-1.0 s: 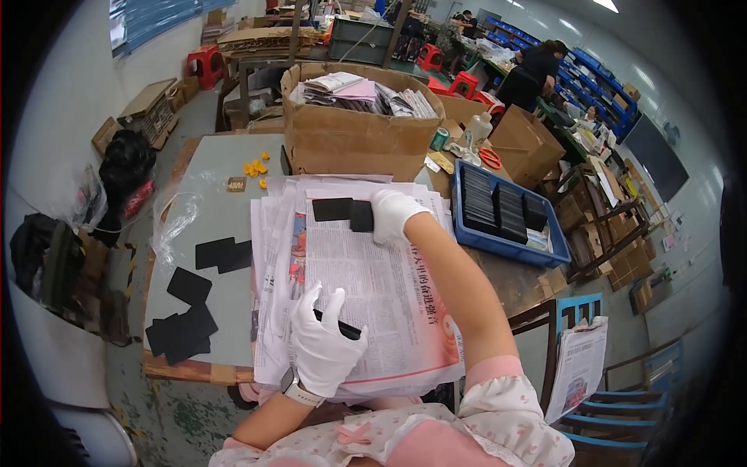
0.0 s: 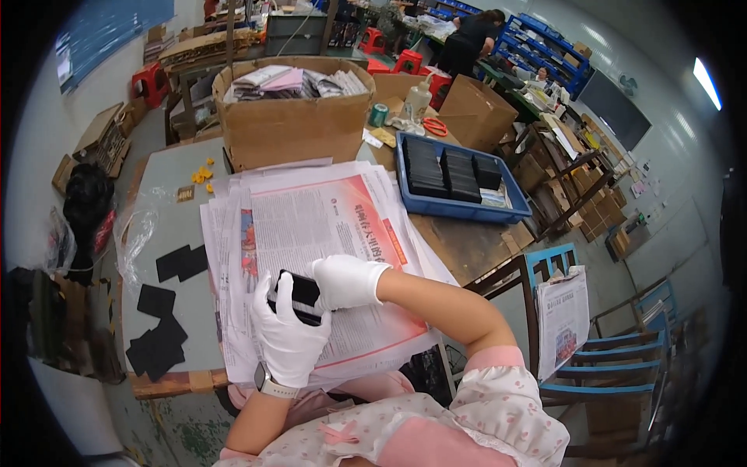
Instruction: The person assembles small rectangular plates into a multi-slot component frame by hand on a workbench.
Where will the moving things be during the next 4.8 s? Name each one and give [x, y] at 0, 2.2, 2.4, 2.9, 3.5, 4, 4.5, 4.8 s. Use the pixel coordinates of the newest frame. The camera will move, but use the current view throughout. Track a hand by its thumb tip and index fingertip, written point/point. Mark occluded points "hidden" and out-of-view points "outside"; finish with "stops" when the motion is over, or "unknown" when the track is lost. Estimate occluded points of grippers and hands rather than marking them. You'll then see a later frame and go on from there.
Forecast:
stack of black plates: [301, 314] [318, 315] [299, 317] [281, 299] [325, 325] [309, 323] [476, 183] [499, 195]
left hand: [312, 303]/[277, 268] [332, 326]/[309, 276] [283, 307]/[283, 276] [224, 272]/[276, 277] [338, 330]/[319, 288] [329, 326]/[319, 305] [286, 306]/[274, 288] [280, 311]/[280, 297]
right hand: [316, 305]/[319, 283] [311, 328]/[286, 302] [322, 339]/[292, 296] [332, 288]/[320, 261] [334, 338]/[316, 299] [349, 335]/[342, 322] [495, 187]/[493, 186] [505, 185]/[508, 183]

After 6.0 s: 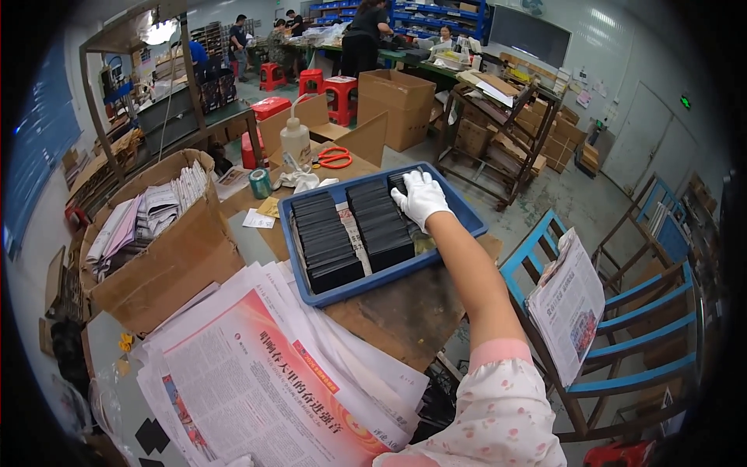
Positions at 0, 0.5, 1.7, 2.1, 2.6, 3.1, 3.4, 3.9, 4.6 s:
stack of black plates: [403, 187] [408, 184] [419, 218] stops
newspaper sheet: [568, 307] [568, 307] [568, 307] [570, 311] [570, 304] [535, 257] [356, 463] [306, 443] outside
black multi-slot frame: hidden hidden hidden hidden hidden [586, 356] [586, 356] [586, 356] [571, 306]
left hand: [233, 459]/[228, 448] [220, 445]/[214, 433] [222, 434]/[216, 422] outside/[216, 459] outside outside outside [202, 423]/[167, 400] [208, 446]/[183, 417]
right hand: [387, 188]/[399, 169] [390, 186]/[423, 166] [517, 248]/[544, 234] [531, 303]/[543, 291] [526, 305]/[537, 293] [520, 292]/[507, 281] outside [430, 360]/[434, 340] [596, 307]/[593, 304]

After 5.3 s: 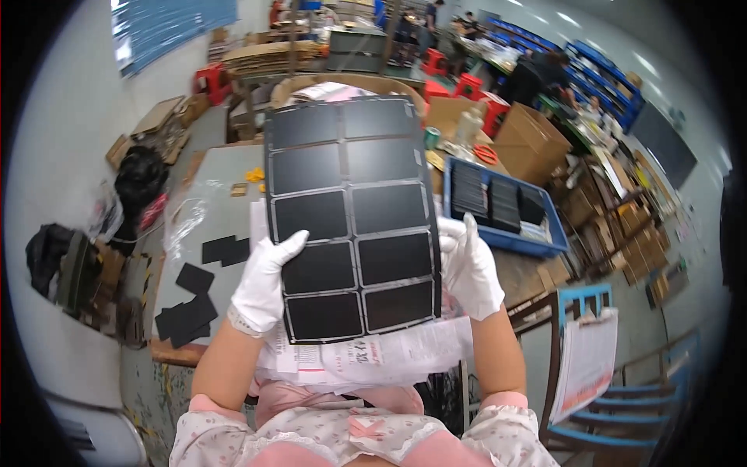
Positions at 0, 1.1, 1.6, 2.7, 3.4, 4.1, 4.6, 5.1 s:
black multi-slot frame: [351, 216] [350, 205] [341, 213] [334, 230] [336, 238] [340, 231] [345, 216] [340, 222]
left hand: [304, 230]/[312, 213] [309, 232]/[303, 229] [307, 232]/[310, 228] [296, 168]/[300, 173] [290, 140]/[296, 143] [297, 140]/[302, 146] [301, 146]/[304, 150] [302, 163]/[302, 167]
right hand: [443, 220]/[419, 219] [384, 204]/[393, 190] [393, 200]/[393, 196] [399, 155]/[390, 164] [395, 130]/[388, 144] [385, 137]/[383, 148] [379, 144]/[375, 146] [362, 169]/[367, 178]

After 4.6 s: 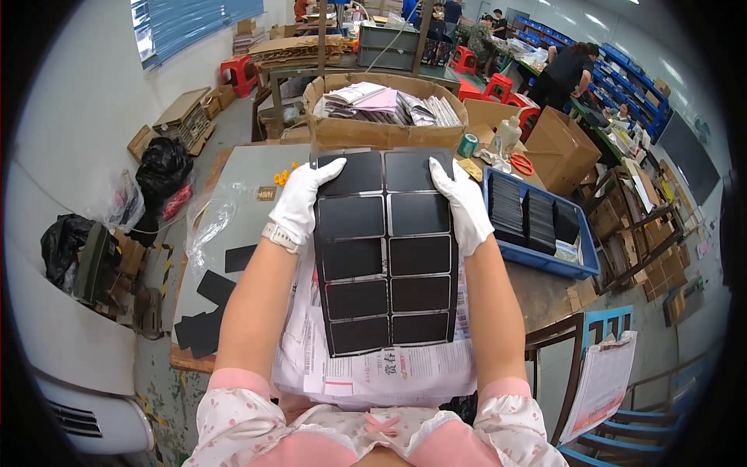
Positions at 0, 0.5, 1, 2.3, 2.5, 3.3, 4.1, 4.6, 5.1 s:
black multi-slot frame: [386, 252] [379, 254] [386, 268] [331, 268] [327, 269] [281, 274] [280, 256] [449, 280] [452, 292]
left hand: [333, 155]/[336, 159] [334, 170]/[332, 173] [361, 284]/[349, 246] [285, 236]/[298, 249] [287, 237]/[301, 249] [238, 248]/[251, 259] [223, 221]/[250, 222] [431, 258]/[401, 260] [450, 315]/[434, 264]
right hand: [421, 157]/[416, 157] [400, 182]/[404, 191] [416, 229]/[431, 249] [375, 286]/[376, 271] [350, 204]/[352, 186] [353, 213]/[360, 209] [350, 172]/[350, 176] [479, 244]/[483, 249] [483, 251]/[482, 250]

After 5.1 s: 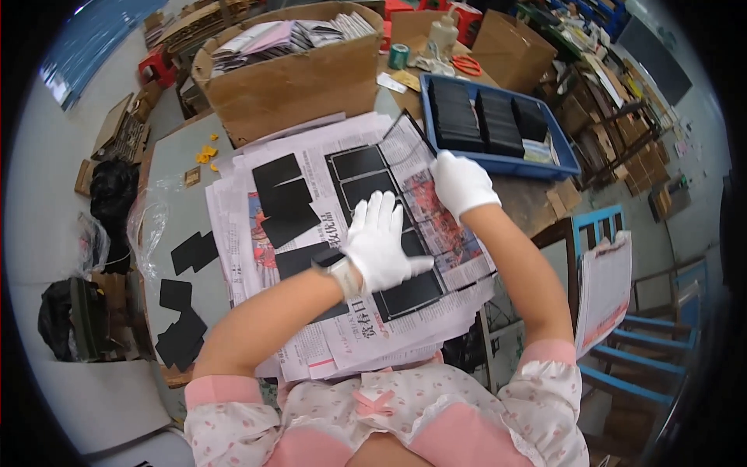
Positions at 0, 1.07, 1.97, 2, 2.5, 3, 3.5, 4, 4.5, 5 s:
black multi-slot frame: [411, 219] [358, 227] [354, 235] [342, 235] [301, 254] [294, 240] [377, 208] [569, 322] hidden hidden
black rectangular plate: [327, 309] [327, 309] [327, 309] [327, 309] [327, 309] [327, 309] [327, 309] [327, 309] [327, 309] [309, 302]
left hand: [415, 248]/[381, 193] [359, 228]/[356, 255] [338, 234]/[337, 267] [327, 236]/[326, 268] [263, 241]/[262, 273] [216, 211]/[229, 258] [301, 234]/[292, 269] [307, 271]/[312, 267] [243, 306]/[239, 290] [322, 327]/[269, 281]
right hand: [435, 165]/[435, 163] [356, 122]/[364, 130] [347, 143]/[353, 142] [348, 143]/[353, 141] [348, 144]/[354, 141] [353, 117]/[369, 104] [456, 182]/[455, 212] [572, 355]/[557, 366] [506, 282]/[506, 276] [316, 325]/[318, 279]

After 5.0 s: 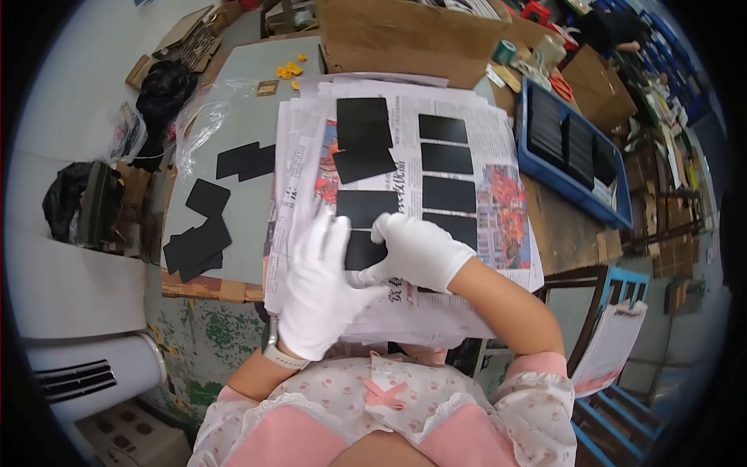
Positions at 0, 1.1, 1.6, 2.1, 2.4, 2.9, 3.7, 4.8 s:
black rectangular plate: [363, 250] [378, 231] [369, 236] [373, 218] [371, 220] [364, 215] [366, 214] [352, 231]
left hand: [368, 279]/[338, 211] [392, 263]/[357, 197] [385, 240]/[348, 177] [381, 222]/[342, 167] [382, 222]/[341, 169] [375, 221]/[333, 168] [378, 219]/[343, 170] [367, 223]/[334, 169]
right hand: [362, 275]/[380, 230] [376, 252]/[393, 215] [366, 210]/[379, 185] [359, 171]/[364, 129] [369, 185]/[383, 158] [365, 141]/[353, 90] [374, 143]/[351, 98] [421, 255]/[410, 222]

